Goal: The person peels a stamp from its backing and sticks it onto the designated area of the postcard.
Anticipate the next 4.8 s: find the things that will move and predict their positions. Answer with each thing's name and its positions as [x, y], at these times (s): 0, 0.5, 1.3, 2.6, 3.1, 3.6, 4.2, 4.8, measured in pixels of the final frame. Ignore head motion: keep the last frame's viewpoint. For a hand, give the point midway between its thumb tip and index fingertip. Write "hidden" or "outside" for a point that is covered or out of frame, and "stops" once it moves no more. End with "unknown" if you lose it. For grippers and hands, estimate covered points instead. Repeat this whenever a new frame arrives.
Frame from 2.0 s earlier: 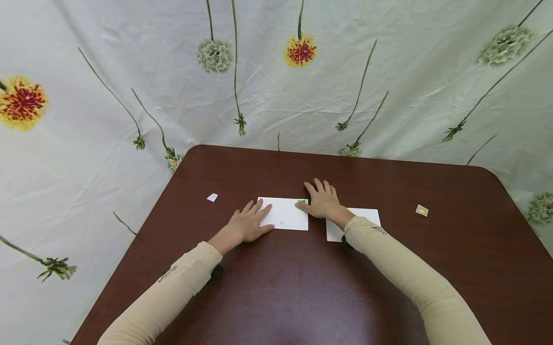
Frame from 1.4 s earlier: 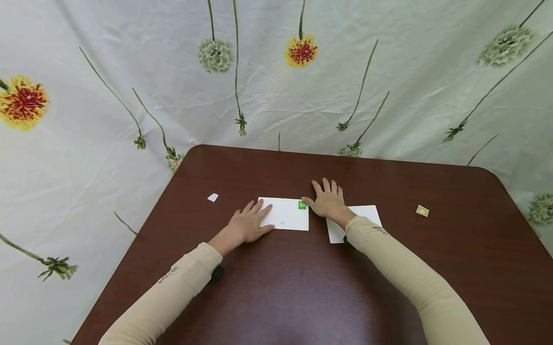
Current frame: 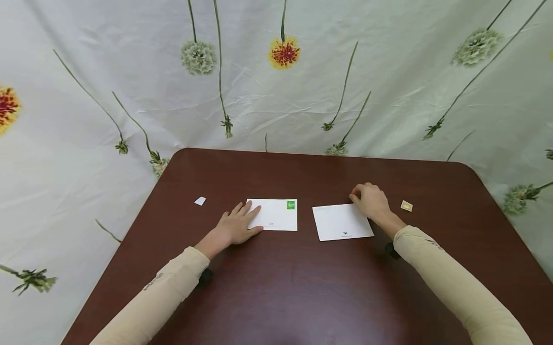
right hand: [340, 196] [382, 196] [394, 200] [400, 199] [408, 196] [418, 198] [413, 201] [404, 199]

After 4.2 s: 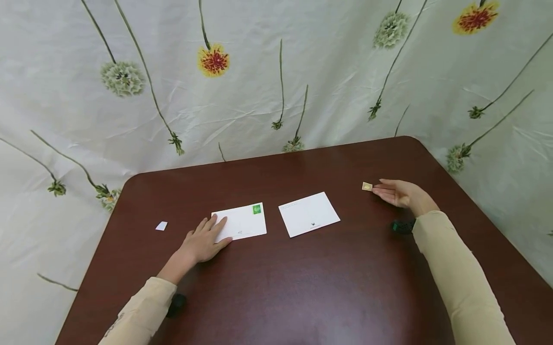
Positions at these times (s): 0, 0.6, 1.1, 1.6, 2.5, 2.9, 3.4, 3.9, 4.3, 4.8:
yellow postage stamp: [367, 187] [365, 187] [362, 186] [359, 185] [359, 169] [334, 171] [295, 190] [277, 212] [270, 206] [259, 203]
right hand: [367, 182] [359, 182] [354, 187] [353, 187] [350, 170] [327, 169] [287, 188] [265, 208] [260, 201] [251, 207]

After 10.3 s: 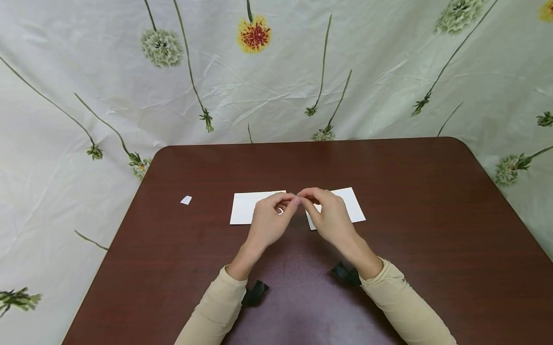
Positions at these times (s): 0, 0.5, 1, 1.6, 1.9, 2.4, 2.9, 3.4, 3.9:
yellow postage stamp: hidden hidden [298, 197] [298, 196] [298, 196] [300, 196] [303, 195] [307, 192] [315, 185]
right hand: [288, 198] [288, 197] [287, 196] [288, 194] [289, 193] [290, 191] [293, 190] [297, 186] [306, 181]

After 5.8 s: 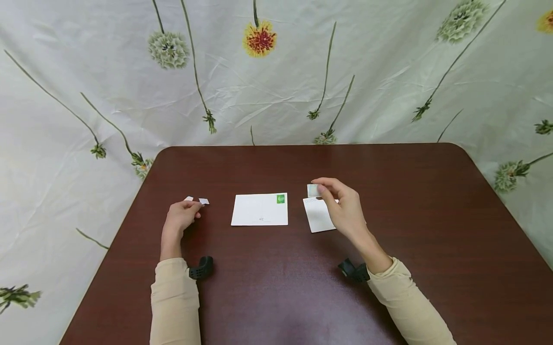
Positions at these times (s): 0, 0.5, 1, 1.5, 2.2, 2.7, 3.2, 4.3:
yellow postage stamp: [314, 191] [314, 190] [314, 190] [314, 190] [308, 194] [304, 197] [302, 200] [296, 190]
left hand: [189, 204] [180, 203] [208, 180] [232, 185] [260, 197] [279, 202] [288, 207] [284, 195]
right hand: [304, 185] [304, 185] [305, 184] [304, 185] [299, 189] [295, 192] [292, 195] [287, 196]

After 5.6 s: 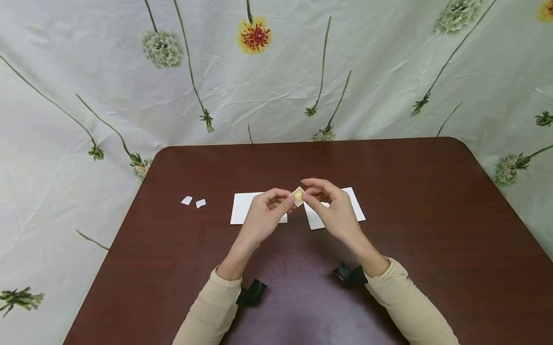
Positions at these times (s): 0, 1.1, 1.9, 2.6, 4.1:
yellow postage stamp: [298, 196] [337, 192] [350, 192] [349, 193] hidden
left hand: [284, 200] [307, 218] [312, 236] [309, 237] unknown
right hand: [291, 191] [326, 191] [338, 189] [337, 191] unknown

